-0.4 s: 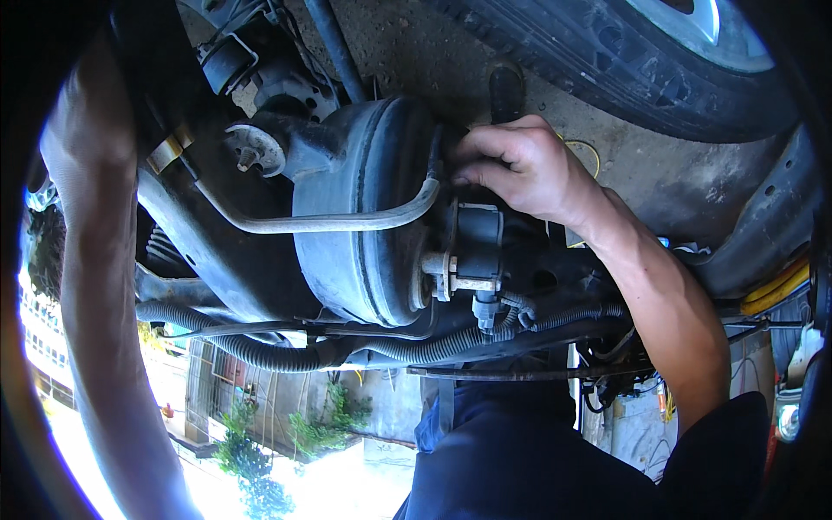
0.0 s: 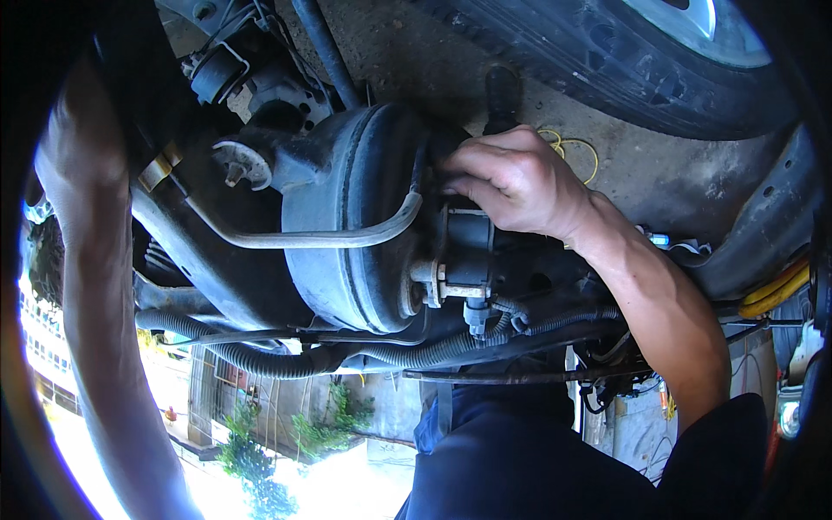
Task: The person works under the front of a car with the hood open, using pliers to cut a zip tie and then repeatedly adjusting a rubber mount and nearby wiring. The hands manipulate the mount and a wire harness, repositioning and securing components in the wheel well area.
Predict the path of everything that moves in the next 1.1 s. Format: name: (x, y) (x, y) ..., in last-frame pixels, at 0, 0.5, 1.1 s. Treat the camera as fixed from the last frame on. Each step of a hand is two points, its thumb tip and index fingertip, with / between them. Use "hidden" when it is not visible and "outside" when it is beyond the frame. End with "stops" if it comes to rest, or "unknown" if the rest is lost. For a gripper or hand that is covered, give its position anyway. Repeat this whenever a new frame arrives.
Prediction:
right hand: (451, 184)/(448, 173) (448, 182)/(445, 174) (397, 162)/(409, 157)

